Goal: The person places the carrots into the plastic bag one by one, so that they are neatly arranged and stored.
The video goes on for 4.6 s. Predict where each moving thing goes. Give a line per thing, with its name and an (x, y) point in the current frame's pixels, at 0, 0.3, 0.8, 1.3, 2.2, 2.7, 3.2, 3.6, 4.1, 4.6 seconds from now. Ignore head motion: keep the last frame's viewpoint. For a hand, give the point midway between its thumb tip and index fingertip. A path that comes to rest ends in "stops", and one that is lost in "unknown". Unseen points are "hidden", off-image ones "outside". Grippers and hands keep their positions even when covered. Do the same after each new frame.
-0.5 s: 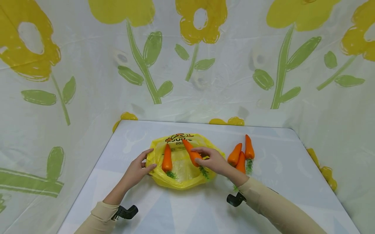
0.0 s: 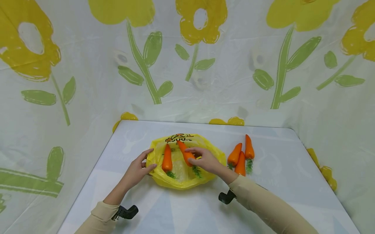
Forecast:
orange toy carrot: (187, 154) (183, 153) (180, 153) (177, 155) (175, 158) stops
right hand: (184, 156) (180, 155) (177, 154) (174, 156) (171, 161) (172, 160) (176, 158) (180, 159) (185, 157) (190, 156)

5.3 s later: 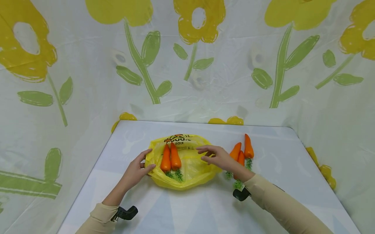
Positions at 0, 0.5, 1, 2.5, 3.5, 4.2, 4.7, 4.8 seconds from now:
orange toy carrot: (248, 148) (248, 148) (248, 148) (248, 148) (248, 148) (248, 147) (250, 154) (251, 156)
right hand: (197, 154) (206, 150) (211, 149) (233, 146) (248, 146) (245, 149) (248, 156) (249, 159)

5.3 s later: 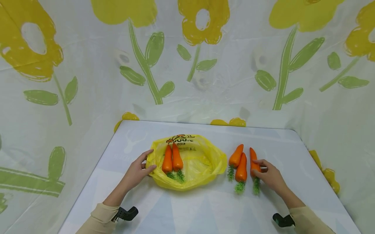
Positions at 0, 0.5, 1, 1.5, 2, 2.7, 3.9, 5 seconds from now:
orange toy carrot: (254, 163) (255, 163) (255, 161) (254, 157) (252, 157) (244, 157) (231, 158) (213, 158)
right hand: (252, 167) (252, 167) (254, 163) (253, 160) (252, 160) (244, 161) (234, 162) (216, 160)

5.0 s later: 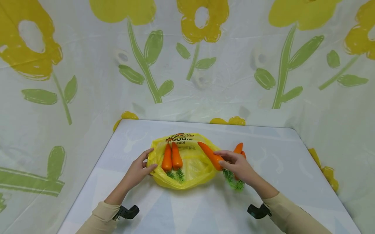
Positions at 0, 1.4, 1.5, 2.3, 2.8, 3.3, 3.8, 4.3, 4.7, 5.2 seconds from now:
orange toy carrot: (212, 157) (194, 153) (193, 152) (188, 151) (185, 155) stops
right hand: (215, 158) (193, 152) (192, 151) (185, 152) (182, 157) (181, 159) (182, 158) (186, 155) (189, 155) (194, 154)

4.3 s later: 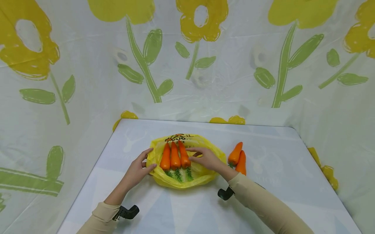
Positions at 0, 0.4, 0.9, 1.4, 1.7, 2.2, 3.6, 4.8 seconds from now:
right hand: (186, 155) (188, 155) (194, 153) (199, 154) (203, 153) (211, 152) (234, 157) (237, 169)

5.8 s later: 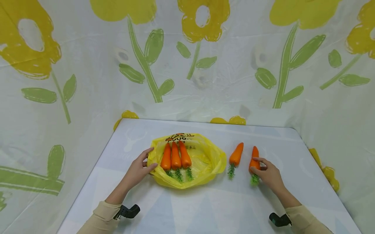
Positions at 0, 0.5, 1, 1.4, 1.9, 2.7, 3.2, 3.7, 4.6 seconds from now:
orange toy carrot: (255, 162) (255, 161) (254, 161) (252, 160) (252, 158) (248, 154) (244, 153) (239, 153) (230, 154)
right hand: (251, 164) (252, 164) (252, 164) (251, 163) (251, 161) (248, 159) (243, 158) (238, 159) (231, 159)

